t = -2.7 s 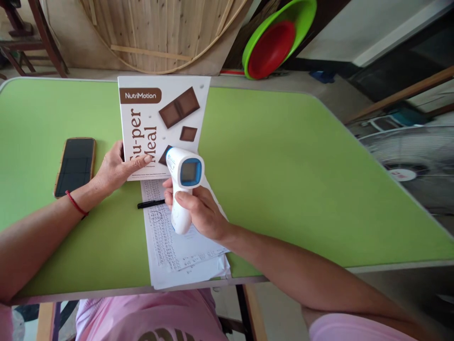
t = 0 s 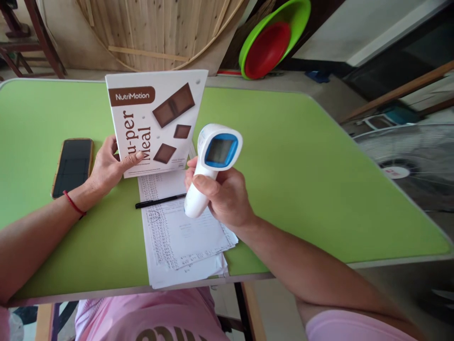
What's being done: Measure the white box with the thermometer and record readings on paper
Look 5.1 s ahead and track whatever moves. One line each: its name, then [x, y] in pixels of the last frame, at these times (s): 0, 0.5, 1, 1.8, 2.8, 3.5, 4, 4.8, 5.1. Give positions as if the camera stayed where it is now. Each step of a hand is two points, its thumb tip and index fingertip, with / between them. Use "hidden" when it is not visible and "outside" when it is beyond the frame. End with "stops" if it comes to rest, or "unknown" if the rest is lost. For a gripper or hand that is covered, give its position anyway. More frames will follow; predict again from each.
white and blue infrared thermometer: [211, 166] [219, 149] [207, 158] [204, 162] stops
black pen: [163, 200] [163, 200] [163, 200] [160, 193] [196, 186] stops
left hand: [146, 155]/[131, 141] [143, 152]/[127, 128] unknown
right hand: [190, 176]/[191, 172] [200, 156]/[208, 164] [197, 168]/[207, 165] [177, 190]/[177, 193] [170, 183]/[175, 186] stops

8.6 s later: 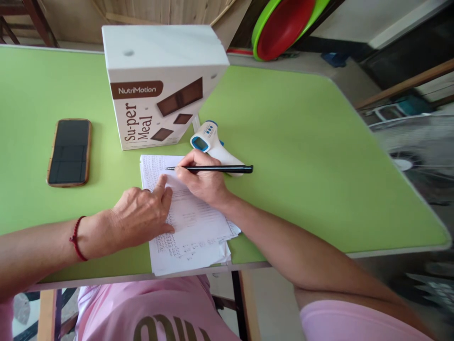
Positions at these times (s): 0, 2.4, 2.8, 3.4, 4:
white NutriMotion meal box: [161, 86] [154, 89] [162, 100] stops
white and blue infrared thermometer: [213, 146] [228, 148] [191, 172] stops
black pen: [210, 169] [154, 199] stops
left hand: [167, 228]/[163, 195] [131, 124]/[133, 123] [151, 137]/[143, 128] [157, 145]/[146, 128] [155, 149]/[142, 127]
right hand: [178, 167]/[183, 171] [196, 174]/[197, 160] [171, 182]/[175, 185] [170, 181]/[173, 188] [170, 180]/[173, 191]

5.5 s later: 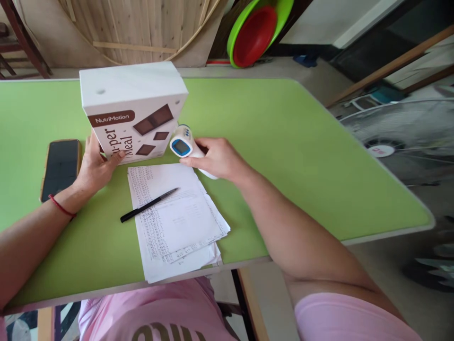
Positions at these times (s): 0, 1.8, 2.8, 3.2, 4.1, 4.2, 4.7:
white NutriMotion meal box: [133, 112] [148, 113] stops
white and blue infrared thermometer: [190, 150] [183, 157] stops
black pen: [149, 205] [190, 171] [185, 179] stops
left hand: [123, 151]/[116, 137] [133, 159]/[95, 125] [159, 219]/[147, 210] stops
right hand: [179, 161]/[188, 157] [163, 178]/[166, 176] [159, 180]/[162, 185] stops

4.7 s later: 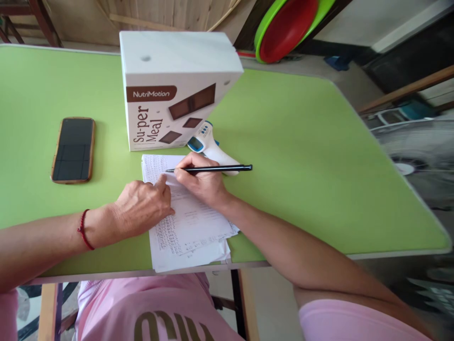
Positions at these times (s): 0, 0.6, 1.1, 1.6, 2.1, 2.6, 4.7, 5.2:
white NutriMotion meal box: [177, 90] [177, 90] [177, 90] [177, 90] [177, 90] [177, 90] [157, 88] [173, 105]
white and blue infrared thermometer: [209, 146] [209, 146] [209, 146] [209, 146] [209, 146] [209, 146] [214, 128] [198, 170]
black pen: [209, 169] [210, 168] [212, 168] [213, 166] [215, 167] [213, 167] [160, 189] [160, 189]
left hand: [167, 209]/[156, 198] [167, 208]/[156, 197] [167, 209]/[155, 198] [168, 207]/[155, 198] [167, 207]/[155, 198] [166, 209]/[155, 198] [144, 128]/[128, 113] [153, 134]/[143, 127]
right hand: [177, 168]/[180, 174] [177, 168]/[181, 173] [179, 168]/[183, 173] [180, 167]/[184, 173] [181, 166]/[185, 173] [179, 167]/[183, 173] [207, 141]/[213, 137] [180, 180]/[177, 175]

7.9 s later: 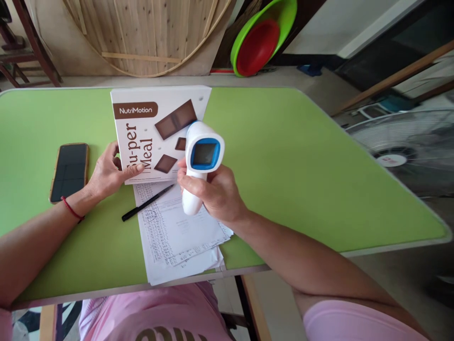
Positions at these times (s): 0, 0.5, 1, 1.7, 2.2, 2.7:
white NutriMotion meal box: [158, 133] [149, 123] [150, 123] stops
white and blue infrared thermometer: [200, 165] [201, 156] [192, 159] [189, 162] stops
black pen: [148, 202] [148, 202] [148, 202] [146, 183] [184, 179] [179, 185]
left hand: [147, 167]/[132, 149] [139, 157]/[127, 141] [138, 157]/[129, 141] [172, 253]/[145, 248] [171, 270]/[155, 276] [169, 270]/[157, 271]
right hand: [177, 180]/[185, 177] [191, 169]/[200, 163] [185, 171]/[193, 166] [167, 183]/[169, 187] [164, 184]/[166, 182] [161, 186]/[163, 189]

